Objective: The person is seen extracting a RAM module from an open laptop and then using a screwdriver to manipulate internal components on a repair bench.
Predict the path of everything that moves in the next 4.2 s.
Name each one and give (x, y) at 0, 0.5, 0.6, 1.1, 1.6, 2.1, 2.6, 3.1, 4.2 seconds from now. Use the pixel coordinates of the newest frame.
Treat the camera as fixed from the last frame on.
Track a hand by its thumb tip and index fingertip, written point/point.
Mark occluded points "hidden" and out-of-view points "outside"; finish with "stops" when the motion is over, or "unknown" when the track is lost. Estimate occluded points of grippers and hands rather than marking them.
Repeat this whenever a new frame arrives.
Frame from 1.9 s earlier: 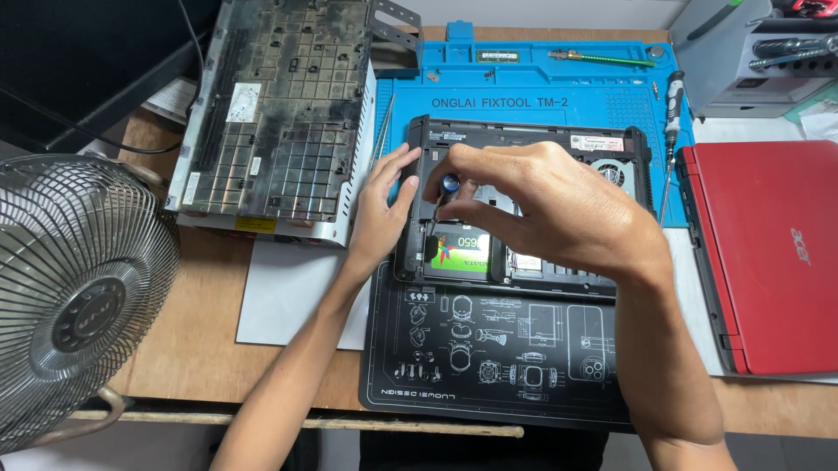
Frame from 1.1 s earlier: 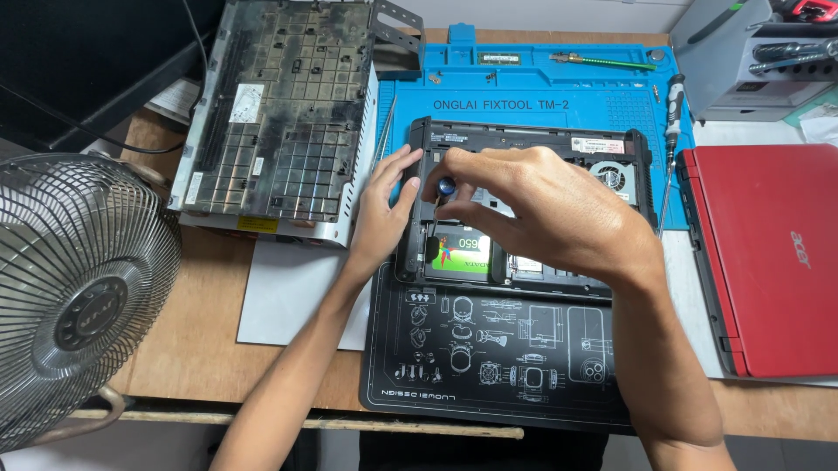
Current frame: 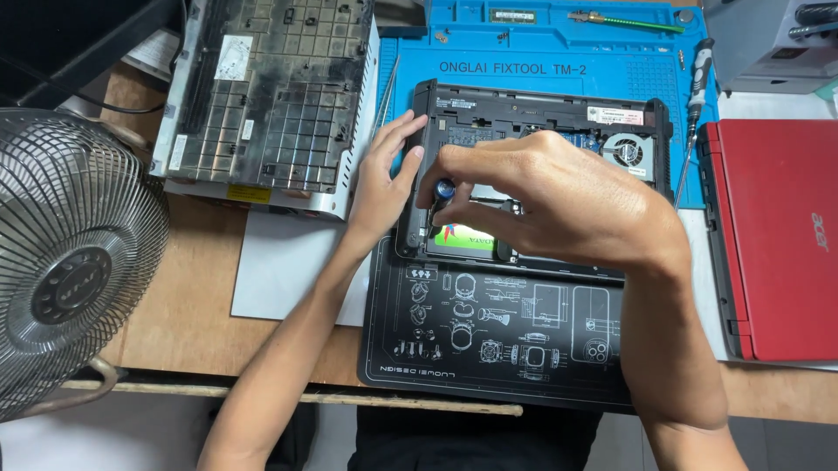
left hand: (419, 147)/(427, 118) (419, 148)/(427, 118) (419, 146)/(427, 118) (418, 148)/(426, 118) (419, 147)/(427, 117) (418, 149)/(426, 118) (440, 191)/(466, 185) (428, 228)/(455, 229) (436, 242)/(416, 234)
right hand: (440, 224)/(449, 200) (428, 226)/(430, 218) (427, 228)/(422, 212) (442, 208)/(441, 201) (430, 218)/(432, 212) (435, 217)/(447, 200) (453, 204)/(450, 197) (426, 221)/(452, 208) (425, 237)/(415, 228)

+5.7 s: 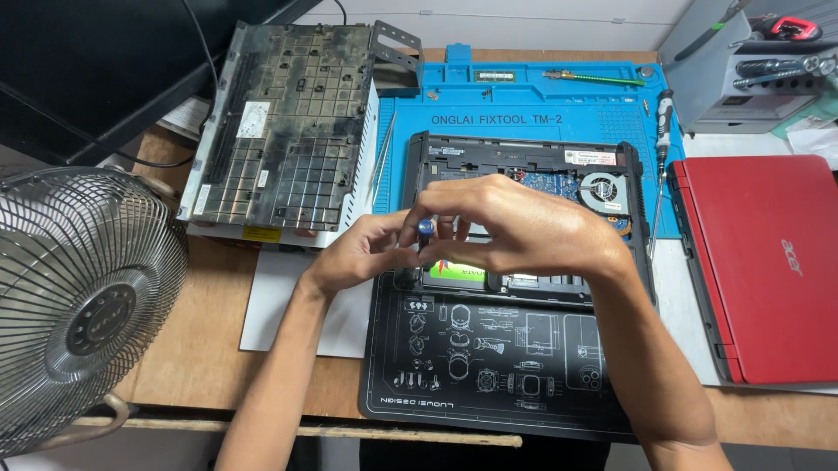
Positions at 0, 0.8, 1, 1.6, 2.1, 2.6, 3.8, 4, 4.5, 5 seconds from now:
black screwdriver with blue cap: (426, 233) (437, 219) (469, 195) (494, 183) (490, 185) (492, 186) (520, 171) (525, 170) (617, 132) (677, 118)
left hand: (419, 255)/(400, 259) (428, 267)/(447, 235) (434, 252)/(442, 228) (438, 237)/(443, 233) (442, 241)/(446, 238) (441, 240)/(442, 239) (428, 218)/(433, 235) (433, 219)/(435, 230) (465, 196)/(460, 202) (474, 101)/(469, 106)
right hand: (422, 260)/(408, 244) (437, 232)/(421, 216) (480, 196)/(467, 180) (508, 183)/(496, 161) (503, 185)/(492, 165) (505, 186)/(494, 166) (525, 169)/(529, 156) (531, 165)/(535, 156) (627, 121)/(628, 102) (694, 98)/(693, 89)

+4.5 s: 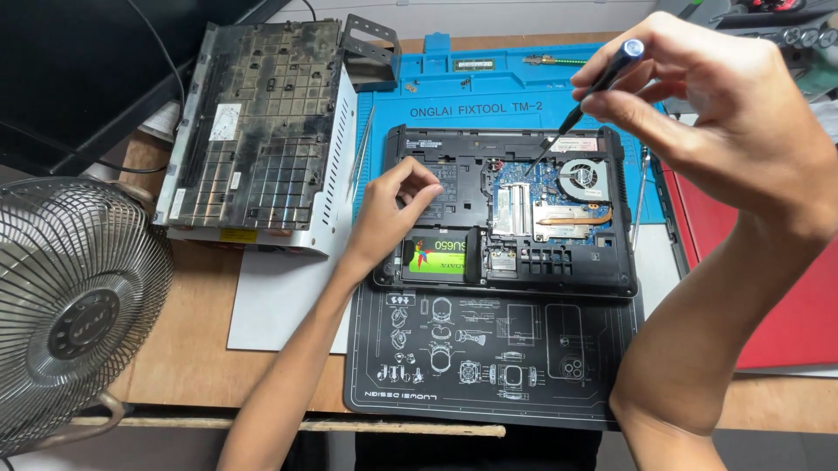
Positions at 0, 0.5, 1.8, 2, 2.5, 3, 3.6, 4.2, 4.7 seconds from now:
black screwdriver with blue cap: (575, 115) (634, 98) (582, 106) (575, 107) (566, 107) (556, 120) (508, 162) (500, 181) (498, 183)
left hand: (441, 187)/(436, 192) (455, 89)/(449, 95) (460, 112)/(459, 93) (438, 112)/(443, 107) (417, 139)/(440, 109) (406, 133)/(433, 111) (408, 130)/(427, 110) stops
right hand: (583, 103)/(584, 84) (649, 77)/(648, 67) (589, 93)/(595, 87) (581, 98)/(590, 89) (574, 101)/(575, 89) (561, 115)/(559, 100) (522, 154)/(517, 145) (507, 184)/(502, 169) (501, 185)/(508, 174)

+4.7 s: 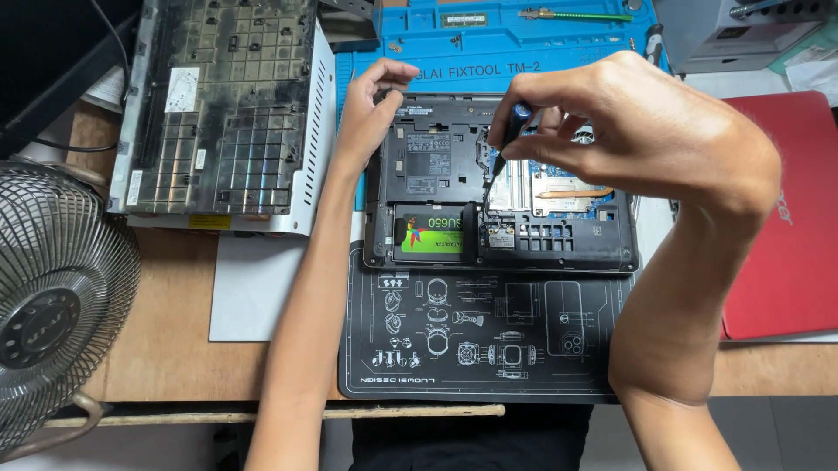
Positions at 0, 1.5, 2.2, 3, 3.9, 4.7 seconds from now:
black screwdriver with blue cap: (503, 157) (514, 161) (516, 171) (513, 179) (512, 170) (518, 171)
left hand: (397, 94)/(417, 77) (481, 132)/(509, 122) (511, 188)/(537, 190) (508, 211)/(526, 195) (508, 180)/(535, 183) (511, 184)/(535, 184)
right hand: (506, 160)/(513, 147) (527, 162)/(522, 160) (528, 174)/(521, 181) (528, 187)/(498, 183) (540, 169)/(514, 141) (542, 178)/(519, 148)

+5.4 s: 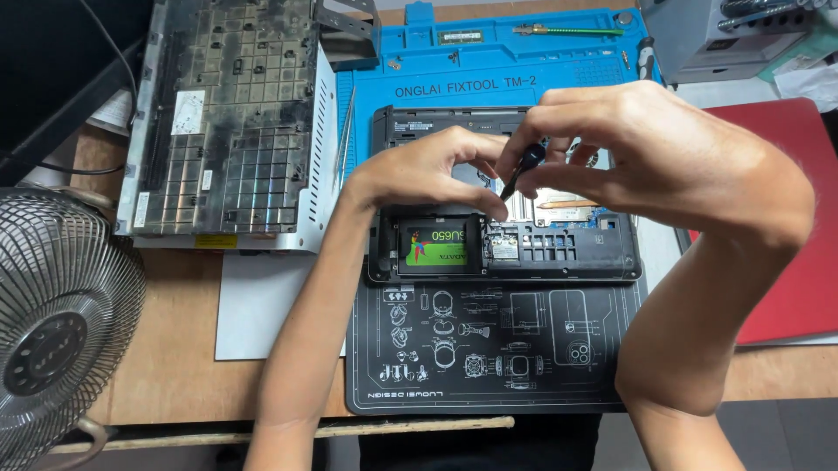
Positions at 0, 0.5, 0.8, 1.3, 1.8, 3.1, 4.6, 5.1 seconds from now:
black screwdriver with blue cap: (513, 183) (513, 185) (508, 181) (509, 182) (513, 175) (580, 102) (609, 56) (634, 49)
tiny screw: hidden hidden hidden hidden hidden (493, 166) (465, 113) hidden
left hand: (508, 216)/(524, 200) (509, 207)/(521, 200) (512, 222)/(513, 191) (514, 224)/(514, 195) (514, 220)/(509, 191) (494, 172)/(492, 172) (459, 93)/(463, 102) (441, 82)/(441, 90)
right hand: (532, 185)/(512, 169) (541, 188)/(503, 175) (515, 196)/(502, 176) (519, 196)/(497, 178) (518, 192)/(499, 178) (598, 88)/(600, 67) (663, 18)/outside (675, 16)/(676, 1)

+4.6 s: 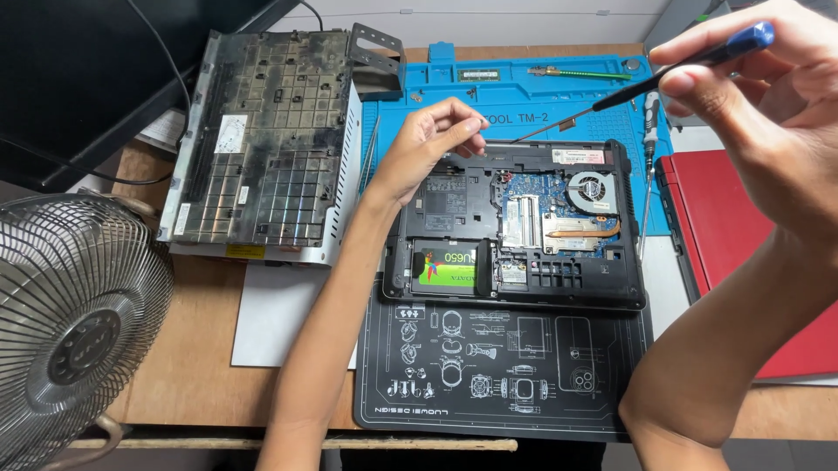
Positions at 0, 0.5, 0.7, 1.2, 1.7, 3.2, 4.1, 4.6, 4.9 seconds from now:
black screwdriver with blue cap: (615, 99) (637, 95) (642, 94) (617, 114) (584, 146) (544, 237) (532, 244) (531, 249) (541, 255)
left hand: (479, 125)/(481, 132) (460, 112)/(460, 120) (461, 97)/(458, 104) (477, 103)/(465, 98) (478, 147)/(471, 140) (479, 145)/(471, 140) (479, 146)/(471, 141) (489, 162)/(491, 151) (529, 261)/(560, 261)
right hand: (662, 70)/(670, 50) (674, 69)/(675, 56) (679, 66)/(677, 54) (646, 86)/(650, 72) (601, 122)/(598, 112) (561, 239)/(553, 228) (537, 245)/(545, 242) (536, 257)/(552, 254) (565, 258)/(541, 260)

